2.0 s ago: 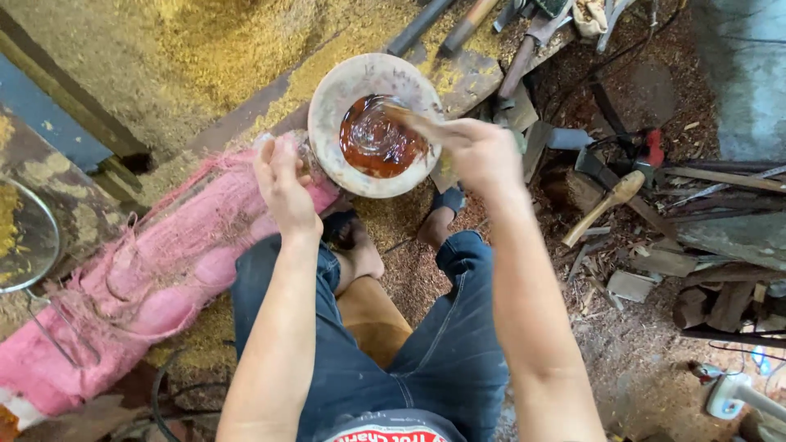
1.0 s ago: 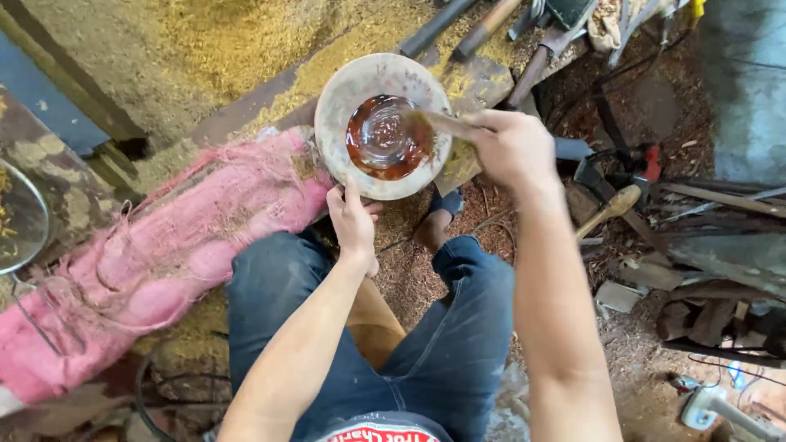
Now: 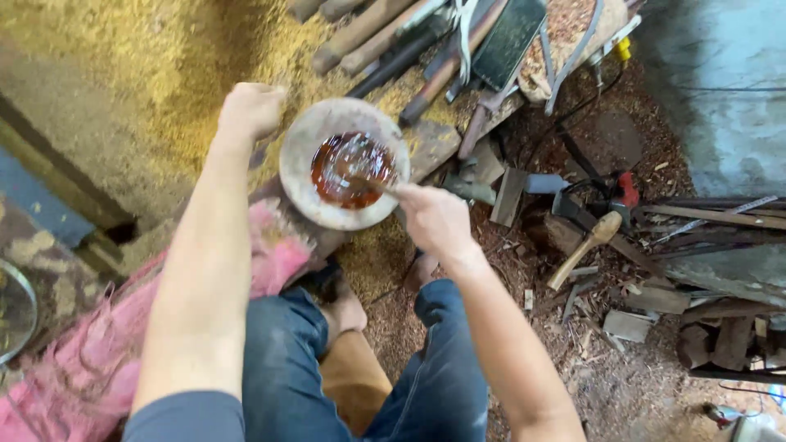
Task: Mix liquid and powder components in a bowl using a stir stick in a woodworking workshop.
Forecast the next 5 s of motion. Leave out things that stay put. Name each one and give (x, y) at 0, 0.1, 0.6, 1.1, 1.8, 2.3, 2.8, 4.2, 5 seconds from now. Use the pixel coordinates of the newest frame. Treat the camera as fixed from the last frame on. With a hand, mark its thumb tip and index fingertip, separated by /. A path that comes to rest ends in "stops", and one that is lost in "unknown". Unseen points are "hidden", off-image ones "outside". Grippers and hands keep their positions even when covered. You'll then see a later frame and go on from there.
wooden stir stick: (383, 188) (385, 195) (383, 193) (405, 183) (365, 175) (399, 165) (407, 187) (364, 176) (391, 172)
left hand: (280, 88)/(275, 91) (311, 90)/(296, 102) (355, 85)/(344, 107) (309, 96)/(304, 118) (398, 349)/(391, 333) (416, 328)/(407, 310) (416, 326)/(409, 304) (417, 332)/(410, 309) (418, 336)/(413, 306)
right hand: (405, 200)/(398, 193) (404, 206)/(400, 199) (403, 209)/(401, 199) (430, 205)/(425, 193) (393, 201)/(383, 191) (413, 180)/(404, 173) (417, 183)/(411, 174) (394, 202)/(387, 183) (397, 196)/(391, 188)

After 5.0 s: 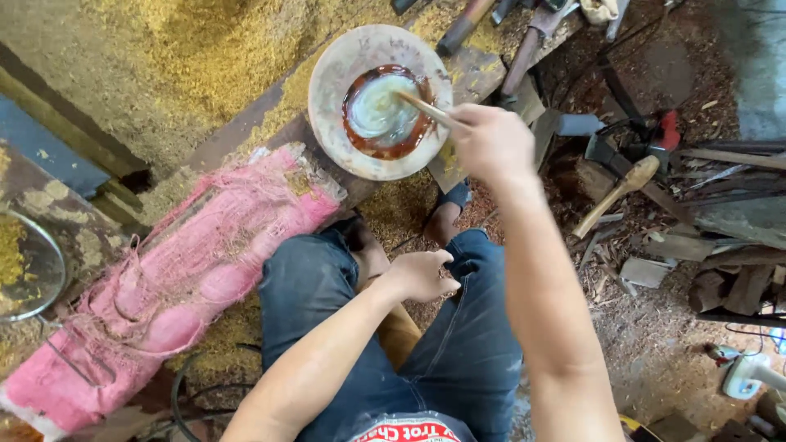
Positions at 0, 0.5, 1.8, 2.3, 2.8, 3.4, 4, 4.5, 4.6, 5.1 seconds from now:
wooden stir stick: (435, 113) (434, 150) (453, 112) (451, 144) (457, 129) (429, 162) (442, 159) (431, 141) (435, 107) (433, 169)
left hand: (455, 287)/(447, 257) (455, 287)/(446, 257) (457, 291)/(450, 268) (461, 272)/(447, 253) (346, 37)/(333, 56) (303, 106)/(306, 127) (323, 90)/(311, 109) (377, 203)/(371, 207) (444, 275)/(434, 276) (453, 292)/(444, 274)
right hand: (441, 141)/(433, 133) (457, 148)/(442, 138) (480, 141)/(470, 134) (485, 155)/(477, 144) (483, 161)/(479, 144) (449, 171)/(444, 157) (460, 173)/(452, 161) (449, 150)/(438, 139) (463, 139)/(450, 129) (448, 173)/(434, 157)

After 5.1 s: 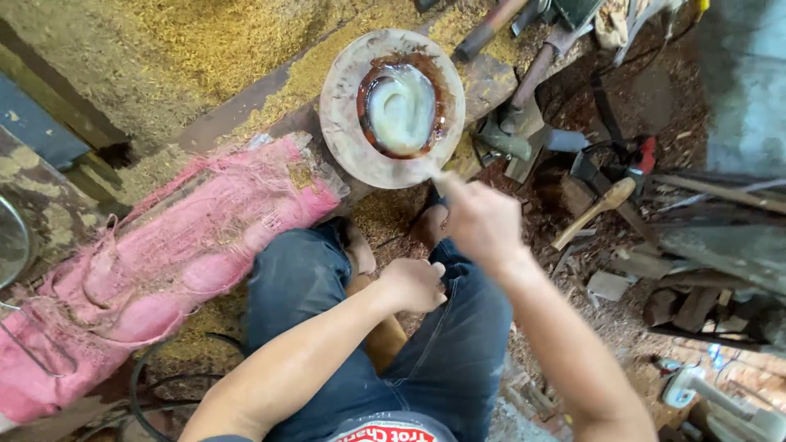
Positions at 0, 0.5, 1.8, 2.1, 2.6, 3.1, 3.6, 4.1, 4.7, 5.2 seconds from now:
wooden stir stick: (438, 176) (425, 138) (412, 140) (412, 138) (439, 168) (418, 183) (419, 154) (459, 158) (426, 167) (424, 145)
right hand: (452, 181)/(441, 163) (438, 171)/(427, 150) (430, 171)/(422, 149) (428, 165)/(419, 149) (450, 192)/(445, 182) (445, 202)/(442, 188) (448, 175)/(444, 163) (468, 179)/(455, 171) (446, 173)/(436, 164) (441, 146)/(436, 131)

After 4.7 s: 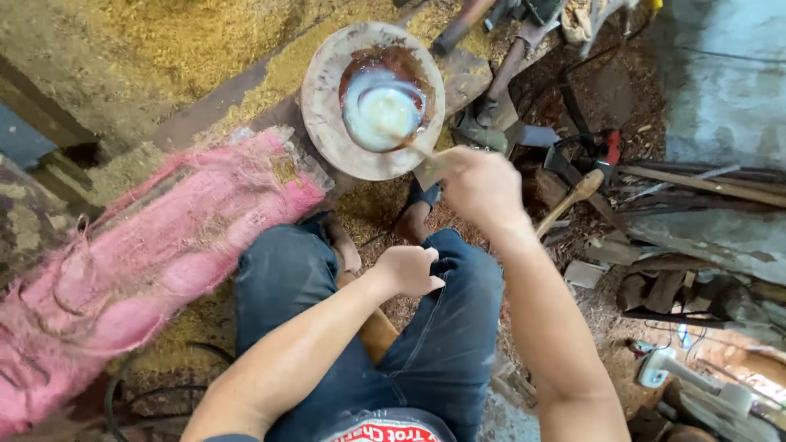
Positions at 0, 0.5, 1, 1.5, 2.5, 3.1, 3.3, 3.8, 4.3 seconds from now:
wooden stir stick: (420, 151) (418, 129) (422, 135) (405, 116) (417, 94) (418, 132) (444, 106) (441, 136) (407, 126)
right hand: (440, 156)/(429, 148) (435, 129)/(430, 115) (444, 123)/(445, 117) (447, 117)/(437, 119) (446, 120)/(435, 119) (456, 146)/(443, 140) (456, 134)/(445, 127) (458, 141)/(446, 134) (435, 120)/(432, 117)

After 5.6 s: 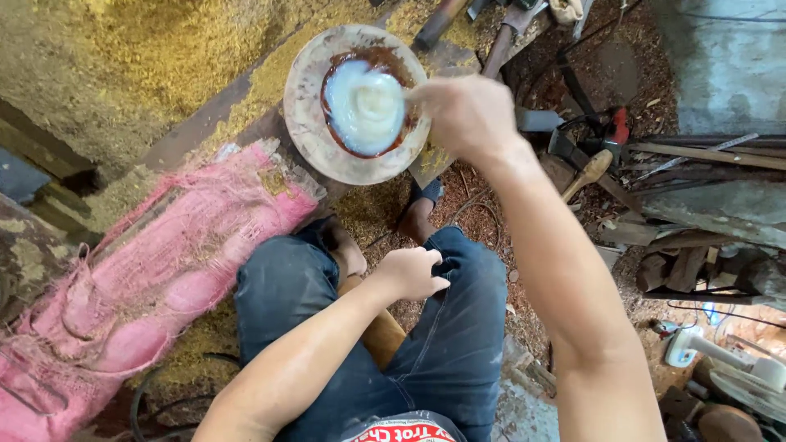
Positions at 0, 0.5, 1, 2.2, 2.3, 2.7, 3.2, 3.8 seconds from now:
wooden stir stick: (410, 96) (439, 120) (396, 132) (378, 100) (414, 104) (375, 109) (380, 126) (375, 92)
right hand: (434, 100)/(423, 100) (449, 140)/(432, 130) (427, 141)/(406, 128) (414, 117)/(414, 123) (423, 116)/(422, 121) (409, 108)/(416, 111) (416, 106)/(418, 115) (402, 109)/(413, 115)

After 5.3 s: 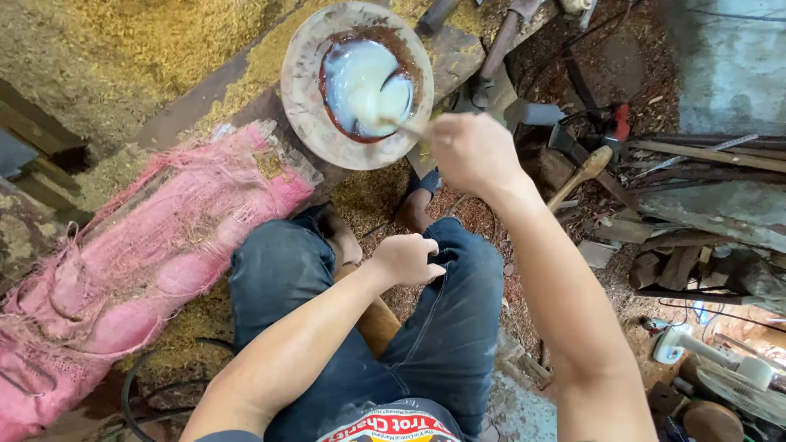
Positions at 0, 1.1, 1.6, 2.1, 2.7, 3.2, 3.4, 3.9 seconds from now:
wooden stir stick: (413, 129) (412, 84) (411, 69) (433, 79) (436, 72) (431, 99) (444, 90) (430, 78)
right hand: (448, 135)/(438, 131) (429, 115)/(424, 118) (428, 94)/(418, 94) (444, 92)/(430, 93) (449, 93)/(436, 95) (464, 98)/(448, 98) (476, 97)/(462, 80) (460, 74)/(444, 47)

